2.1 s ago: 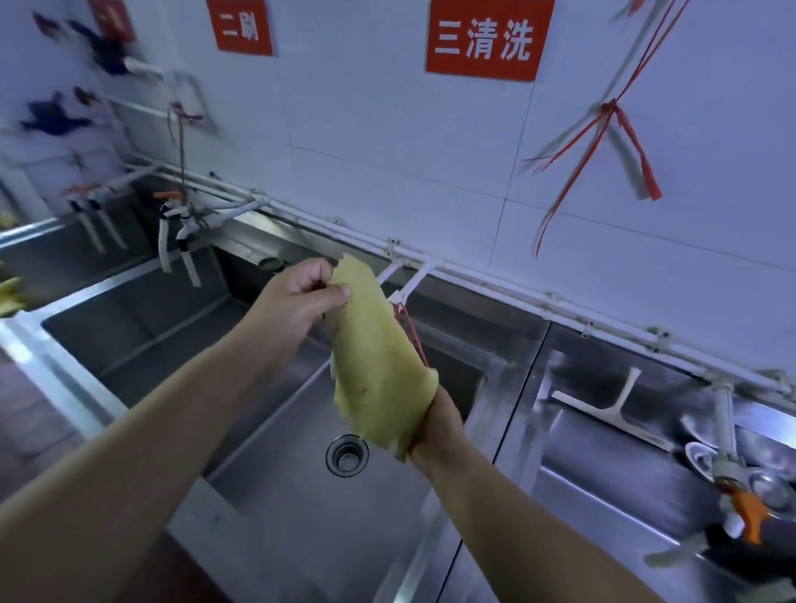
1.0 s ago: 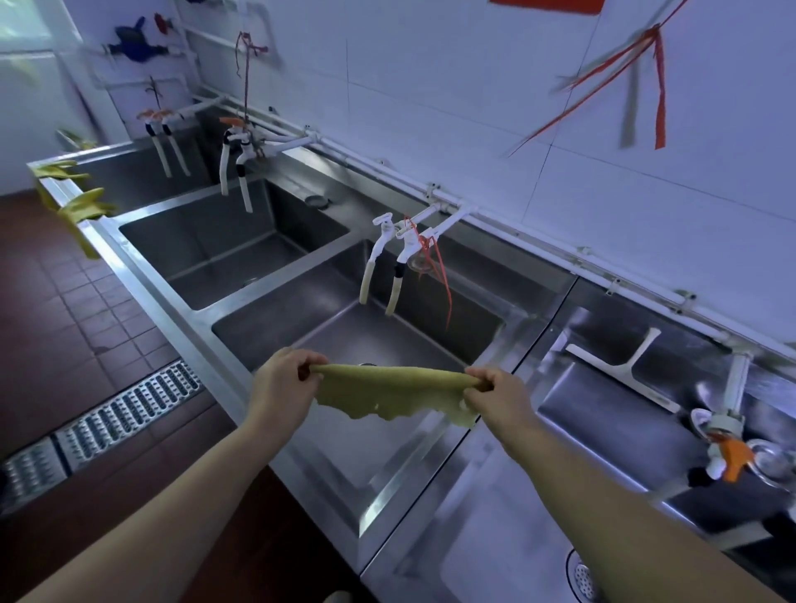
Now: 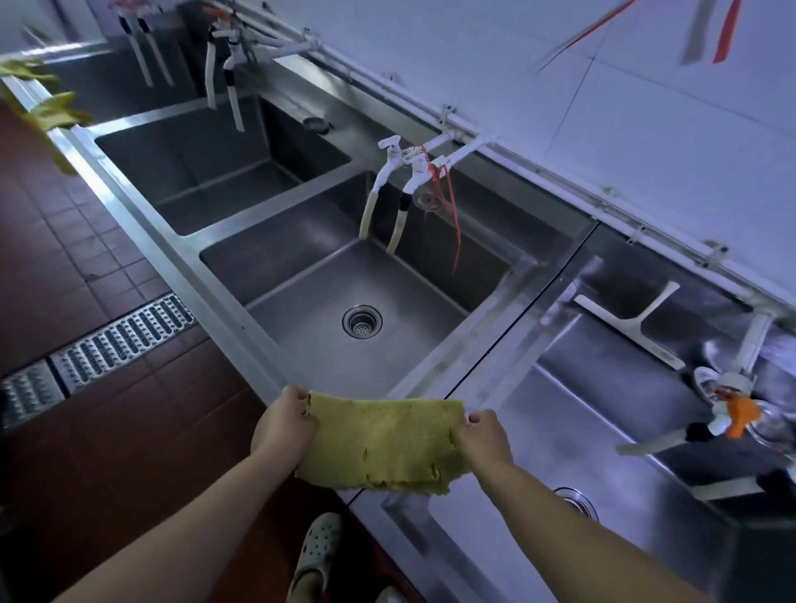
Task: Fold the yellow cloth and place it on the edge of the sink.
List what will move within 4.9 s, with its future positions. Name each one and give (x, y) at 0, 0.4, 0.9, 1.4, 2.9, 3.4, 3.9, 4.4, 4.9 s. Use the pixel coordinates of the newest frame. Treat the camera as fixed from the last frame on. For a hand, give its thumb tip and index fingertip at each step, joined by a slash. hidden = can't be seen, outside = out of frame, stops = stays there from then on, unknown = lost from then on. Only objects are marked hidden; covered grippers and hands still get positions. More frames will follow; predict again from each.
yellow cloth: (381, 441) (382, 444) (349, 450) (347, 450) outside outside stops
left hand: (309, 416)/(304, 398) (319, 434)/(303, 419) (306, 420)/(313, 413) (320, 449)/(312, 412) outside outside outside outside (671, 565)/(661, 540)
right hand: (455, 424)/(462, 424) (452, 428)/(459, 428) (370, 414)/(377, 405) (379, 421)/(373, 434) outside outside outside outside outside/(768, 588)

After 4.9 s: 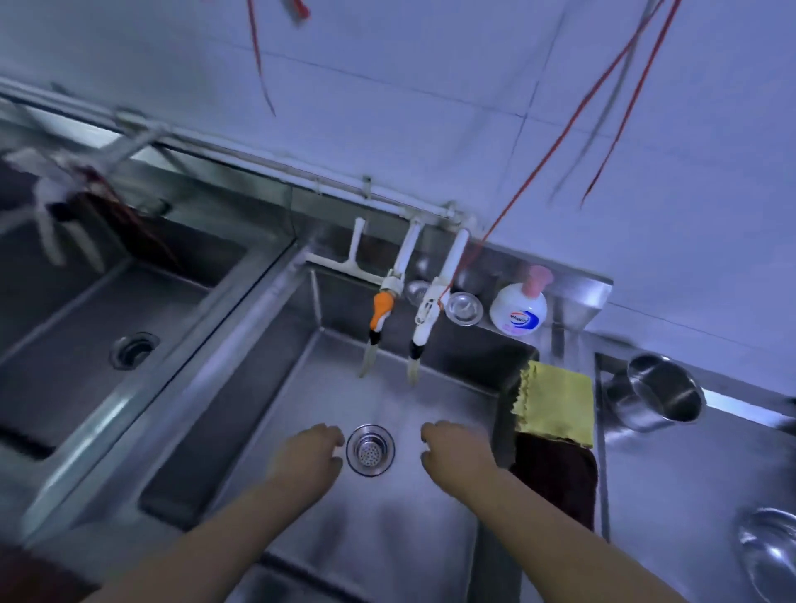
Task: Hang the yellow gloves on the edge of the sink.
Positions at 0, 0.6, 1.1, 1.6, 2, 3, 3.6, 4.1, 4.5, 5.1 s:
left hand: (340, 449)/(343, 432) outside outside outside outside outside outside outside outside outside
right hand: (428, 443)/(424, 432) outside outside outside outside outside outside outside outside outside

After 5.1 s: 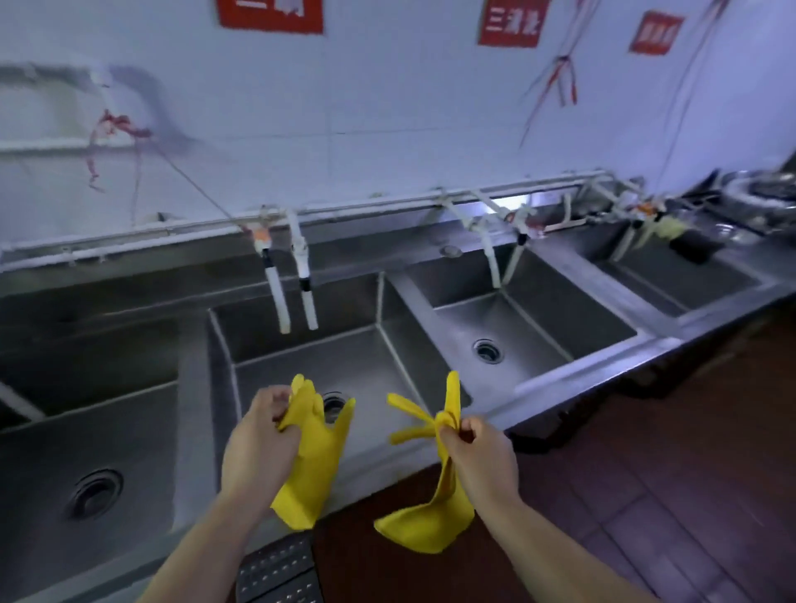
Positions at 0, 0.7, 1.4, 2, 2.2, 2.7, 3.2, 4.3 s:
yellow rubber glove: (444, 485) (666, 431) (740, 379) (789, 330) (771, 311) (740, 263) (723, 238) (739, 227)
yellow rubber glove: (312, 458) (560, 351) (651, 319) (714, 300) (721, 290) (729, 245) (718, 232) (732, 232)
left hand: (288, 428)/(291, 392) (569, 319)/(573, 299) (683, 283)/(672, 265) (741, 262)/(734, 251) (741, 251)/(732, 241) (747, 225)/(745, 218) (734, 207)/(738, 205) (746, 203)/(746, 199)
right hand: (441, 420)/(460, 443) (698, 355)/(713, 379) (781, 318)/(791, 329) outside outside (762, 222)/(771, 231) (738, 205)/(753, 209) (778, 188)/(732, 181)

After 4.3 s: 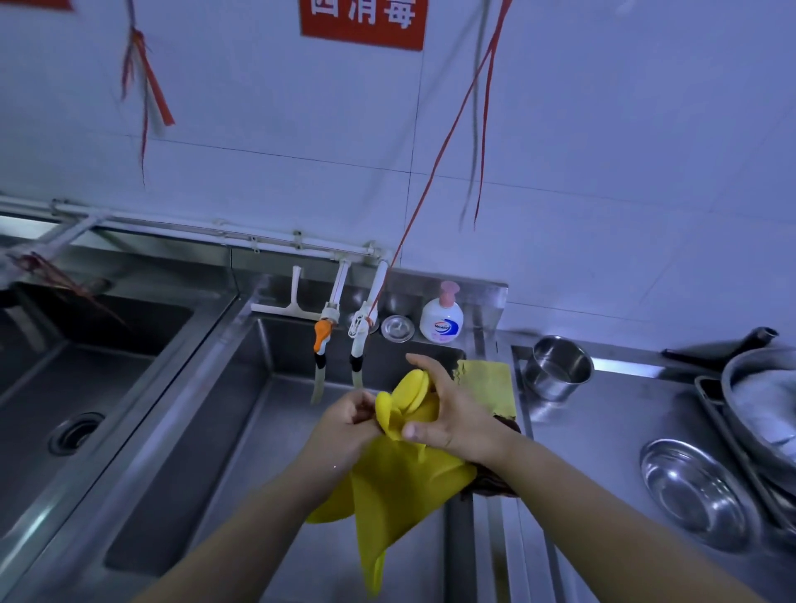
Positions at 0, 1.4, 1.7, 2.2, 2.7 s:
yellow rubber glove: (404, 479) (391, 323) (380, 287) (407, 287) (408, 298)
yellow rubber glove: (367, 479) (369, 319) (361, 287) (395, 290) (395, 304)
left hand: (394, 428)/(390, 417) (361, 360)/(354, 349) (335, 314)/(321, 299) (374, 236)/(390, 236) (392, 262)/(400, 255)
right hand: (395, 433)/(405, 356) (388, 252)/(388, 244) (406, 228)/(409, 224) (448, 289)/(450, 289) (439, 314)/(440, 317)

